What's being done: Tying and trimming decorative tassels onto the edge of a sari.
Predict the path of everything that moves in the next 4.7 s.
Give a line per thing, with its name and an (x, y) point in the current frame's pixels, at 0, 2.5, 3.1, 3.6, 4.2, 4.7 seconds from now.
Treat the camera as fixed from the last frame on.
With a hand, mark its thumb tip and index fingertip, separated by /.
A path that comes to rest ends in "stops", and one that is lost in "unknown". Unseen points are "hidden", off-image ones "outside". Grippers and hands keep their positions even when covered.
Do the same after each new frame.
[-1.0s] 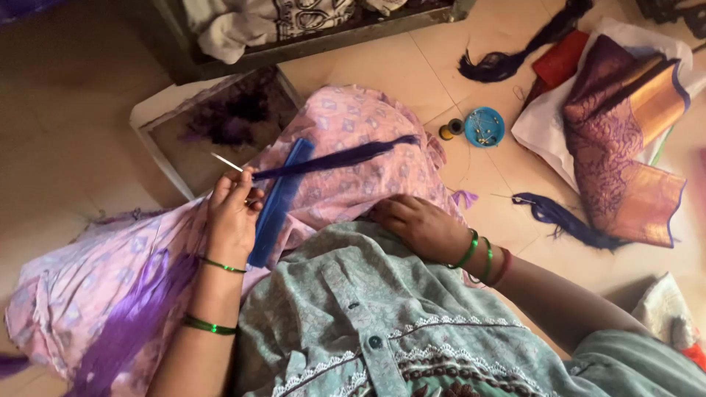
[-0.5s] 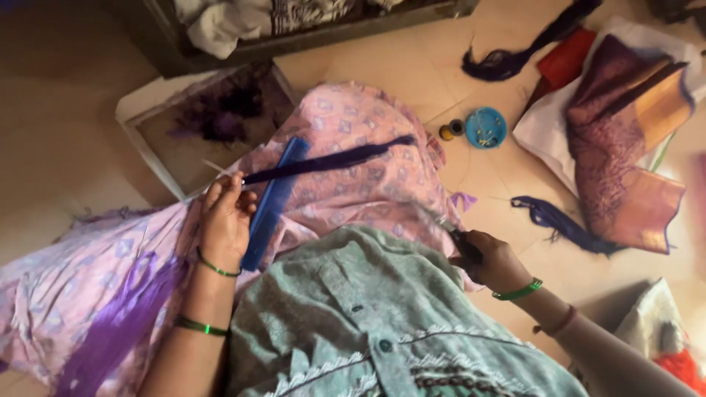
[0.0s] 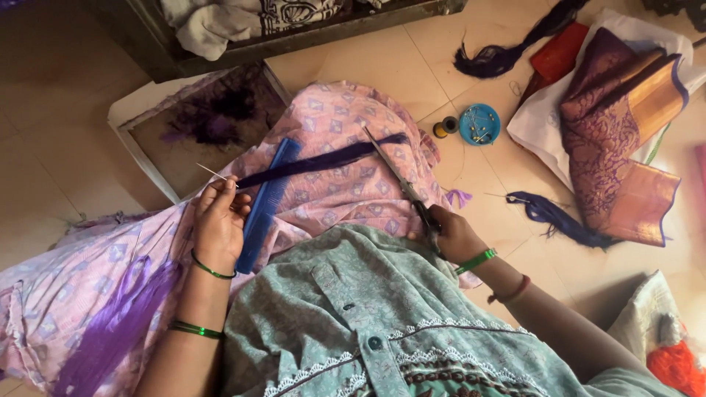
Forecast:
navy thread bundle: (322, 162) hidden (478, 112) hidden hidden (366, 143)
blue plastic comb: (268, 205) (199, 148) (155, 119) (362, 184) (330, 203) (377, 130)
black-handled scissors: (413, 198) (394, 230) stops
left hand: (229, 182)/(233, 180) (253, 161)/(235, 152) (181, 165)/(174, 147) (354, 162)/(359, 140) (410, 66)/(409, 59) (335, 190)/(342, 189)

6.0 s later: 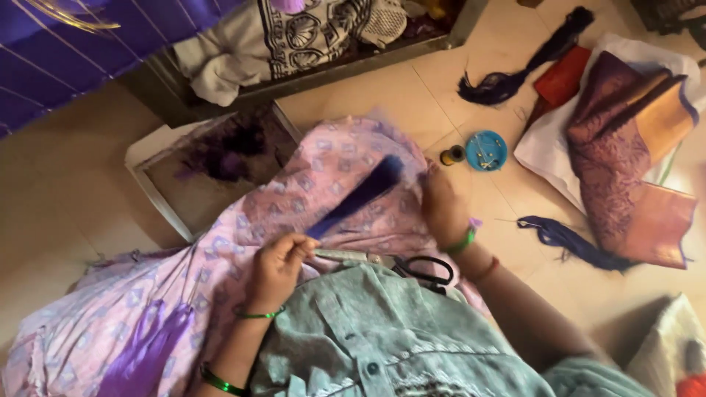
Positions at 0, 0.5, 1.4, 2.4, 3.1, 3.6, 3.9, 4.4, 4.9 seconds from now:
navy thread bundle: (359, 198) (365, 196) (360, 201) (355, 202) (401, 159) (460, 104) (374, 109) hidden hidden
blue plastic comb: (403, 149) (461, 125) (376, 196) (424, 163) (318, 255) stops
left hand: (309, 239)/(312, 240) (315, 243)/(315, 243) (312, 246)/(311, 245) (304, 248)/(304, 248) (331, 209)/(328, 189) (316, 179)/(320, 177) (293, 70)/(299, 56) (296, 93)/(294, 66) (280, 86)/(313, 120)
right hand: (433, 177)/(435, 164) (459, 175)/(456, 170) (419, 220)/(411, 209) (446, 200)/(444, 190) (350, 203)/(339, 190) outside (366, 77)/(358, 67) (338, 84)/(332, 87) (314, 99)/(309, 85)

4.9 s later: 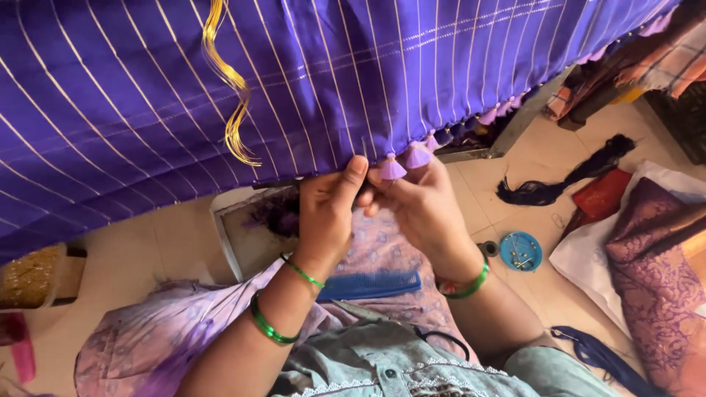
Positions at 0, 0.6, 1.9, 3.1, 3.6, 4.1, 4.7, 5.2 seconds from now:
navy thread bundle: hidden (370, 190) hidden (367, 211) (356, 177) (369, 165) (363, 165) (355, 184)
blue plastic comb: (368, 286) (368, 286) (368, 286) (368, 286) (355, 274) (464, 184) (449, 163) (405, 248)
left hand: (361, 161)/(379, 187) (364, 151)/(377, 150) (375, 161)/(381, 160) (361, 156)/(361, 153) (376, 135)/(375, 131) (373, 132)/(381, 141) (367, 130)/(371, 142) (364, 137)/(375, 151)
right hand: (383, 172)/(382, 162) (391, 157)/(393, 160) unknown

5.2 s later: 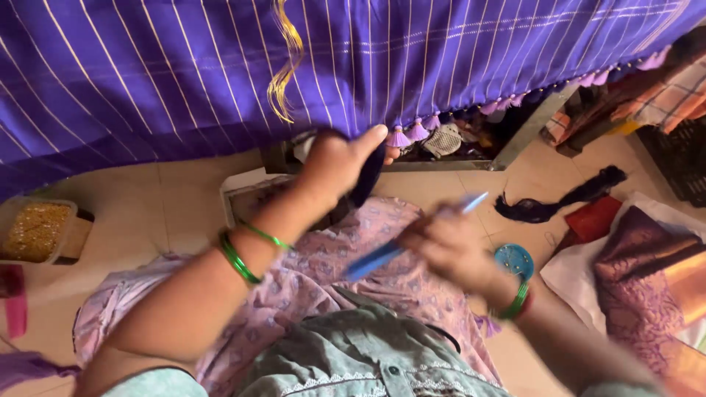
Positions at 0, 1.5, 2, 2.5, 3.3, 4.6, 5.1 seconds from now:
navy thread bundle: (368, 176) (373, 185) (390, 213) hidden hidden (377, 195) (375, 190)
blue plastic comb: (410, 239) (348, 283) stops
gold thread strands: (291, 57) (291, 57) (291, 57) (291, 57) (308, 69) (356, 65) (337, 70)
left hand: (381, 133)/(389, 148) (385, 148)/(381, 153) (396, 149)/(399, 151) (389, 142)/(387, 135) (378, 146)/(378, 140) (394, 146)/(393, 149) (373, 144)/(381, 145)
right hand: (415, 246)/(406, 239) (399, 140)/(395, 147) (406, 167)/(394, 180) (451, 160)/(430, 165) (326, 80)/(325, 82) (390, 163)/(392, 161) (605, 211)/(597, 205)

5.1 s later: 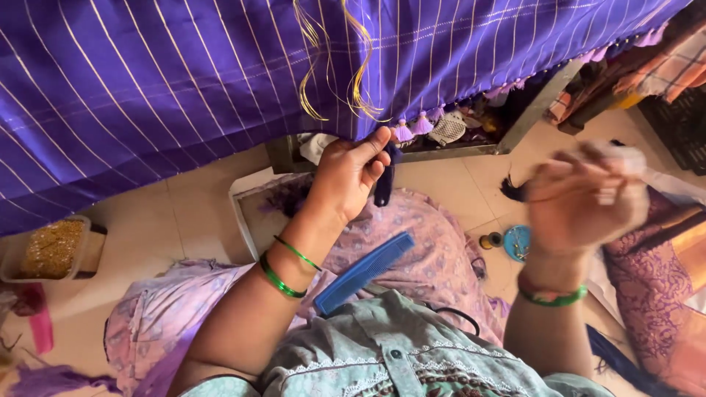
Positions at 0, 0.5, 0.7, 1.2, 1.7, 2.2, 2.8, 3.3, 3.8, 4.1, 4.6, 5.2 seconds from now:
navy thread bundle: (385, 180) (390, 187) (388, 194) (382, 183) (366, 191) (369, 182) (373, 172) (372, 173) (370, 174) hidden hidden hidden
left hand: (380, 133)/(388, 134) (388, 141)/(401, 142) (392, 138)/(402, 142) (394, 134)/(401, 138) (390, 149)/(387, 139) (373, 132)/(369, 120) (377, 140)/(377, 132) (378, 131)/(378, 124) (381, 142)/(383, 134) (379, 140)/(374, 132) (379, 135)/(378, 127) (393, 138)/(382, 128)
right hand: (622, 186)/(614, 181) (402, 189)/(390, 154) (411, 202)/(398, 165) (403, 186)/(403, 161) (386, 128)/(384, 120) (371, 107)/(365, 100) (413, 139)/(408, 133) (378, 108)/(365, 102) (412, 140)/(405, 135) (388, 123)/(364, 119) (383, 116)/(378, 110) (398, 121)/(398, 124)

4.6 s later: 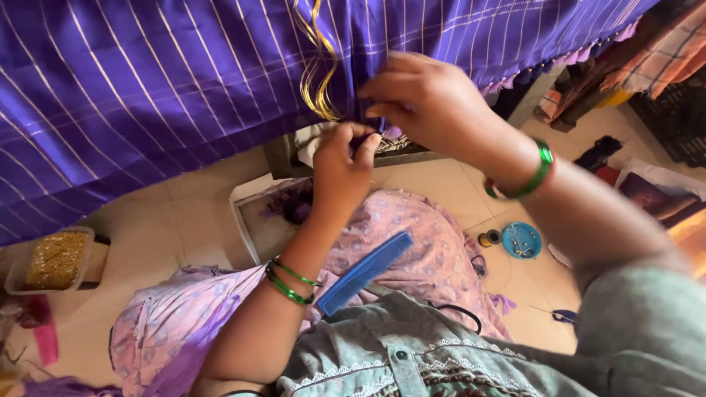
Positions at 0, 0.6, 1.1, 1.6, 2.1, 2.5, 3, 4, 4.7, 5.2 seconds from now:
navy thread bundle: hidden hidden (392, 159) (386, 162) (380, 165) (380, 176) (385, 170) (392, 173) (389, 156) (385, 155)
left hand: (375, 138)/(373, 131) (389, 141)/(377, 131) (375, 135)/(367, 134) (389, 141)/(385, 138) (387, 140)/(385, 137) (374, 137)/(369, 141) (383, 150)/(383, 148) (376, 144)/(373, 138) (372, 120)/(368, 128) (395, 128)/(391, 129)
right hand: (378, 119)/(374, 114) (393, 124)/(392, 127) (393, 126)/(396, 133) (393, 129)/(401, 127) (412, 120)/(405, 107) (390, 139)/(379, 125) (401, 129)/(401, 121) (412, 139)/(405, 130) (422, 138)/(406, 125) (416, 115)/(413, 102)

